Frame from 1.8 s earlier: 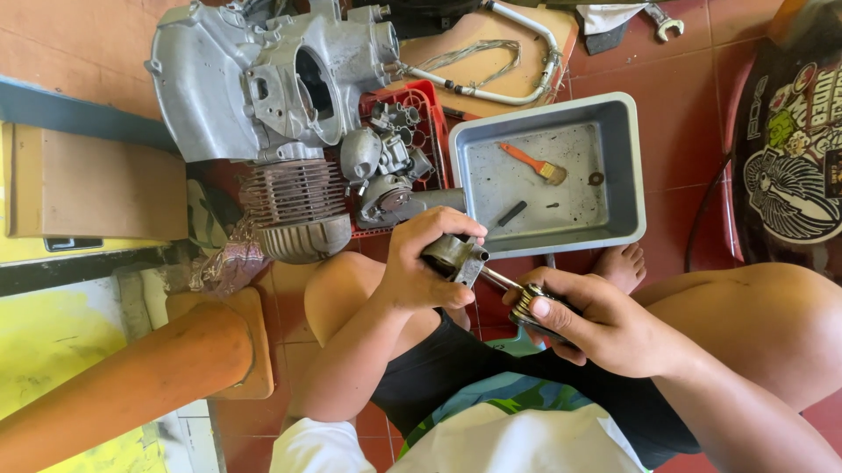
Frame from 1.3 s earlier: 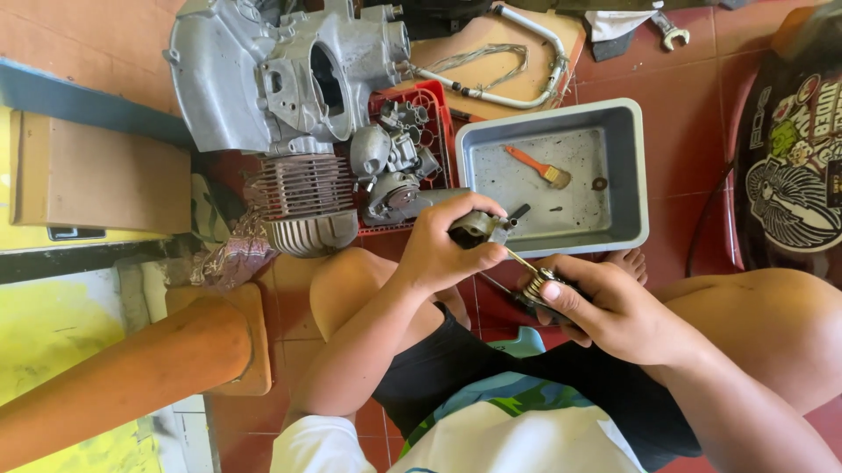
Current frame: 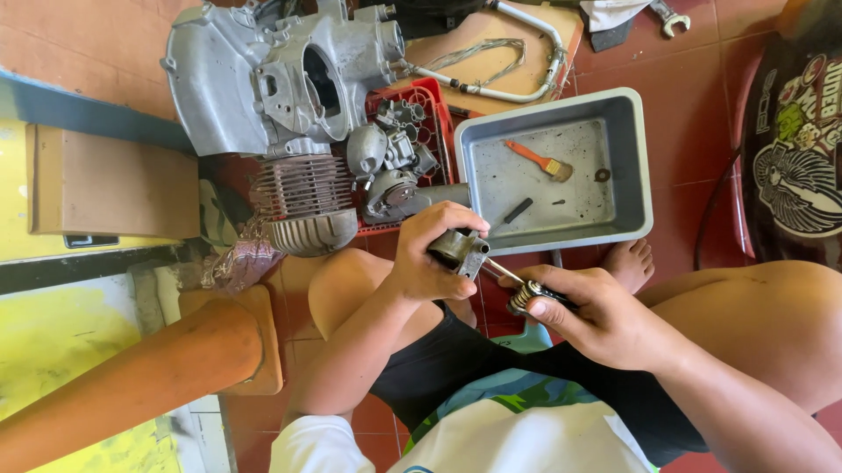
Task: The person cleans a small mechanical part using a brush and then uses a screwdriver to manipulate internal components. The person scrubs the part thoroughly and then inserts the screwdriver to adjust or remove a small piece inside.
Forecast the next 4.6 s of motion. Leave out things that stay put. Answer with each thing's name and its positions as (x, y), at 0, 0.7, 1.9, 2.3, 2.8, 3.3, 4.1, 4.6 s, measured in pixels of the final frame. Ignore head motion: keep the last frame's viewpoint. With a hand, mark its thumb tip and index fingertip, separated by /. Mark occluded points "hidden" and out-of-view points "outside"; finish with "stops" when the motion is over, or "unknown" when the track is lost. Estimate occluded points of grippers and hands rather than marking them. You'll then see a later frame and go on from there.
left hand: (480, 300)/(485, 232) (478, 291)/(489, 231) (455, 238)/(503, 225) (449, 235)/(494, 216) (474, 300)/(483, 230) (478, 294)/(480, 234) (477, 283)/(482, 231) (478, 277)/(483, 228)
right hand: (530, 305)/(503, 289) (541, 297)/(512, 289) (540, 287)/(514, 282) (536, 282)/(505, 276) (535, 300)/(506, 304) (529, 299)/(508, 287) stops

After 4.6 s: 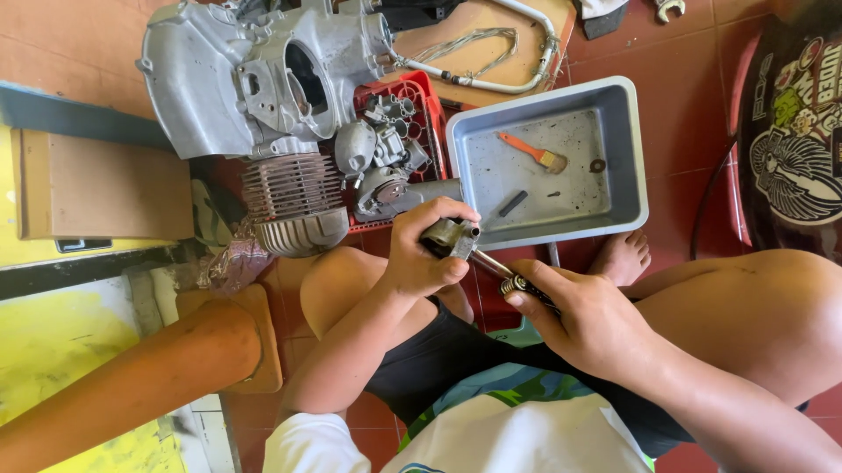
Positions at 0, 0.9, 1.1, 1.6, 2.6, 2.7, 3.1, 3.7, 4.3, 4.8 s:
small round gray metal mechanical part: (451, 239) (466, 192) (456, 201) (432, 222) (450, 229) (453, 223) (452, 220) (454, 231) (453, 240) (358, 219)
black folding screwdriver multi-tool: (524, 289) (519, 264) (516, 255) (512, 250) (518, 277) (520, 273) (526, 278) (523, 282) (520, 286) (586, 204)
left hand: (470, 274)/(475, 224) (504, 201)/(472, 186) (497, 209)/(469, 191) (468, 230)/(451, 208) (423, 215)/(480, 199) (428, 215)/(479, 203) (440, 232)/(477, 206) (457, 260)/(479, 218) (474, 281)/(478, 223) (316, 244)/(378, 185)
right hand: (518, 298)/(508, 274) (509, 269)/(514, 253) (511, 265)/(516, 252) (510, 264)/(513, 243) (522, 274)/(493, 257) (519, 274)/(491, 249) (525, 270)/(490, 262) (520, 283)/(491, 259) (522, 283)/(490, 266) (581, 206)/(570, 178)

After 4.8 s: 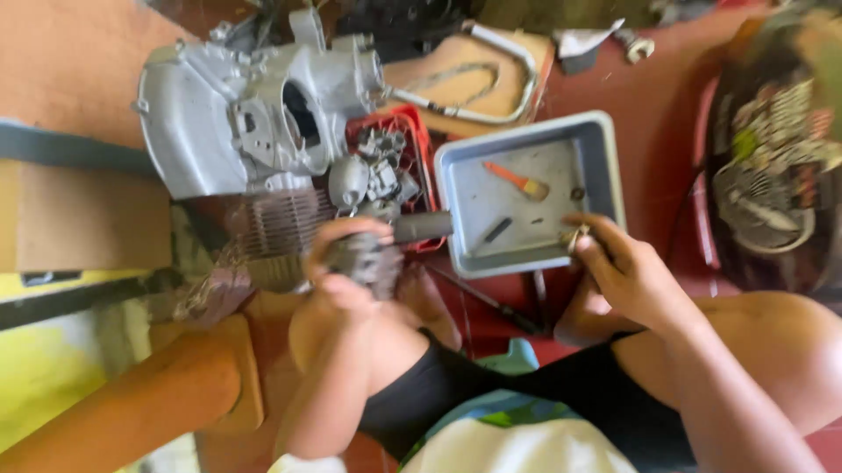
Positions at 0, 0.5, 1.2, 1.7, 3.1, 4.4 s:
small round gray metal mechanical part: (364, 263) (394, 291) (474, 280) (433, 255) (436, 257) (437, 272)
black folding screwdriver multi-tool: (579, 240) (554, 245) (524, 266) (521, 266) (513, 312) (509, 311)
left hand: (325, 292)/(382, 227) (384, 300)/(418, 256) (503, 304)/(502, 253) (411, 230)/(444, 205) (444, 275)/(452, 229) (451, 306)/(454, 247)
right hand: (575, 243)/(562, 216) (538, 258)/(537, 231) (512, 271)/(501, 236) (520, 275)/(505, 270) (515, 293)/(488, 303) (507, 312)/(480, 292)

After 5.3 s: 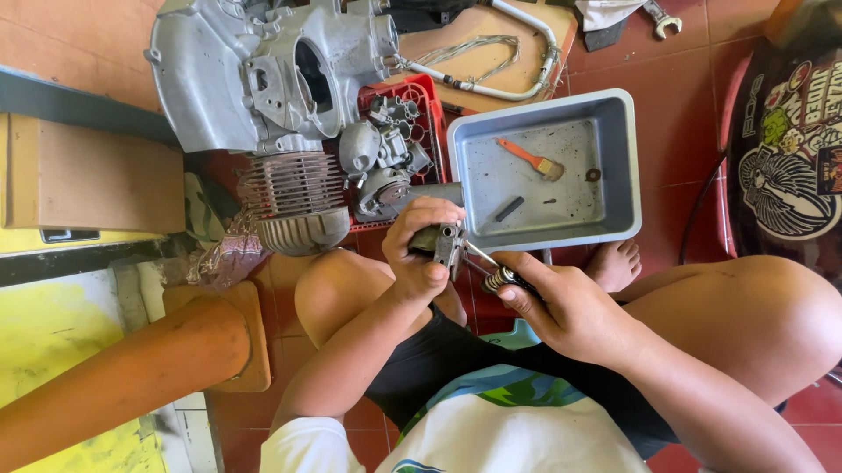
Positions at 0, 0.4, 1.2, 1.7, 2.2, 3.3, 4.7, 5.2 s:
small round gray metal mechanical part: (438, 244) (438, 244) (430, 260) (434, 255) (452, 232) (432, 209) (375, 199) (373, 193)
black folding screwdriver multi-tool: (508, 280) (509, 280) (496, 284) (499, 281) (513, 273) (518, 268) (451, 285) (458, 305)
left hand: (445, 281)/(455, 222) (437, 275)/(455, 220) (440, 306)/(445, 238) (442, 296)/(449, 229) (432, 215)/(464, 196) (442, 202)/(424, 176) (303, 191)/(348, 156) (308, 177)/(355, 155)
right hand: (507, 290)/(488, 260) (506, 286)/(485, 266) (492, 296)/(476, 261) (494, 293)/(481, 261) (513, 274)/(484, 267) (511, 280)/(494, 235) (451, 277)/(443, 290) (459, 280)/(431, 295)

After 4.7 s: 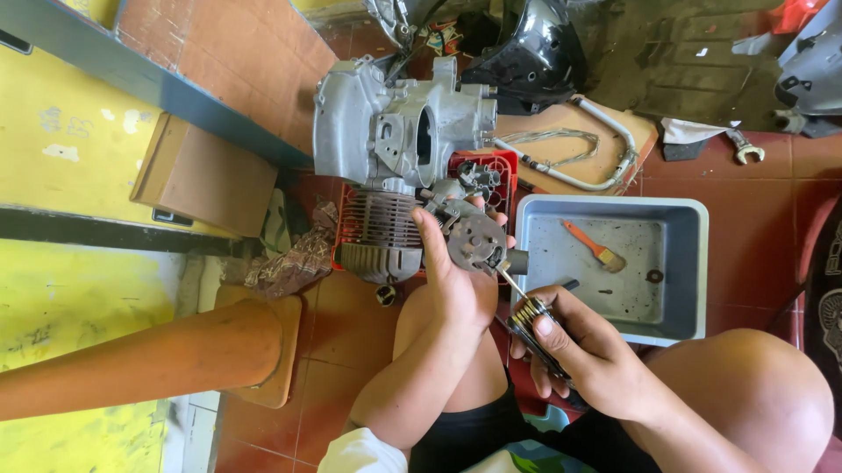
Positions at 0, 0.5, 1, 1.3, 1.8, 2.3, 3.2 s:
small round gray metal mechanical part: (472, 239) (470, 235) (489, 230) (453, 250) (484, 253) (501, 258) (516, 265)
black folding screwdriver multi-tool: (535, 330) (538, 351) (572, 342) (572, 338) (578, 332) (584, 339) (616, 329)
left hand: (416, 218)/(457, 199) (421, 208)/(462, 199) (456, 190)/(515, 201) (427, 194)/(483, 218) (458, 197)/(507, 217) (462, 210)/(514, 218) (507, 258)/(527, 234)
right hand: (540, 321)/(523, 335) (545, 327)/(511, 336) (582, 320)/(551, 330) (580, 326)/(554, 332) (582, 333)/(559, 323) (597, 325)/(571, 351) (616, 327)/(589, 318)

